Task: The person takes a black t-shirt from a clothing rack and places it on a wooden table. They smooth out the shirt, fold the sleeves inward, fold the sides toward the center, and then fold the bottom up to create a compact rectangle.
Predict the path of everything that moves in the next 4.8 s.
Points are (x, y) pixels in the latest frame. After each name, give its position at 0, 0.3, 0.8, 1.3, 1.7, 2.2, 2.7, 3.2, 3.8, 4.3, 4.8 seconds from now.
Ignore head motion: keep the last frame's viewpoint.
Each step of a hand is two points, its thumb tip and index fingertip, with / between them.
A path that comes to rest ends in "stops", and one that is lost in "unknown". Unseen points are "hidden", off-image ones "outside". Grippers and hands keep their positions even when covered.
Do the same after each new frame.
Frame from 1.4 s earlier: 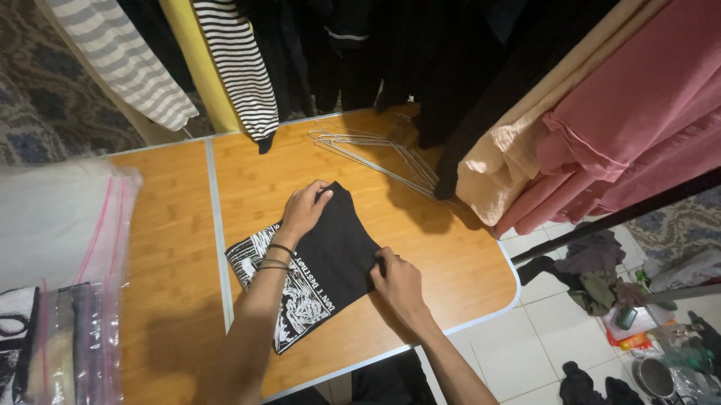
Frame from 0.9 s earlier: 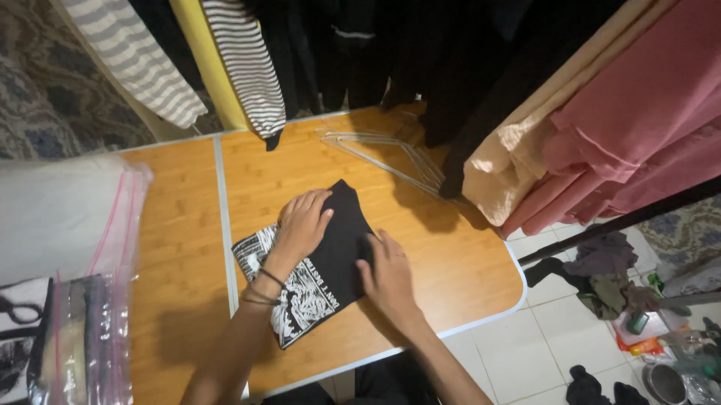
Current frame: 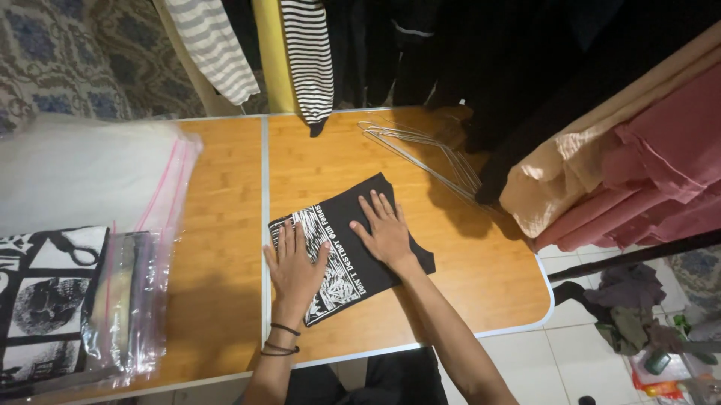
black t-shirt with white print: (345, 249) (347, 253) (347, 260) (344, 255) (350, 257) (349, 263) (351, 275) (348, 293) (349, 304) (349, 303) (329, 300)
left hand: (325, 243)/(295, 223) (304, 232)/(286, 211) (315, 257)/(295, 234) (335, 283)/(308, 254) (353, 310)/(340, 275) (353, 327)/(345, 295) (351, 373)/(339, 315) (347, 371)/(357, 349) (340, 373)/(354, 359) (295, 321)/(307, 311) (268, 277)/(283, 282)
right hand: (350, 227)/(361, 198) (337, 216)/(344, 189) (345, 235)/(354, 206) (376, 247)/(382, 219) (369, 262)/(371, 232) (376, 269)/(379, 248) (392, 330)/(372, 305) (412, 336)/(403, 320) (390, 395)/(375, 337) (401, 299)/(388, 290) (393, 263)/(387, 250)

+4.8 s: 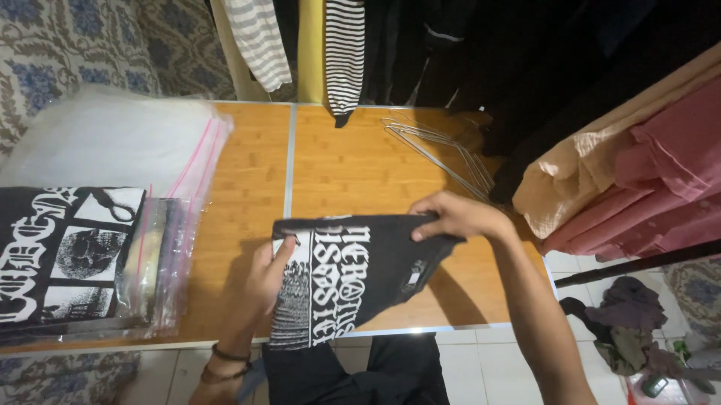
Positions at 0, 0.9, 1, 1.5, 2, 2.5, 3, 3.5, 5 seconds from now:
black t-shirt with white print: (349, 268) (316, 253) (316, 252) (316, 252) (321, 251) (323, 250) (328, 247) (347, 249) (358, 245)
left hand: (293, 241)/(307, 247) (256, 248)/(270, 257) (257, 248)/(270, 257) (257, 247)/(270, 257) (331, 263)/(315, 238) (353, 275)/(350, 249) (329, 263)/(307, 236) (335, 271)/(308, 247) (214, 187)/(194, 164)
right hand: (413, 238)/(407, 226) (388, 261)/(397, 239) (387, 267)/(395, 240) (390, 251)/(395, 246) (397, 245)/(405, 228) (363, 271)/(372, 238) (372, 252)/(381, 216) (356, 262)/(366, 229) (372, 255)/(387, 226)

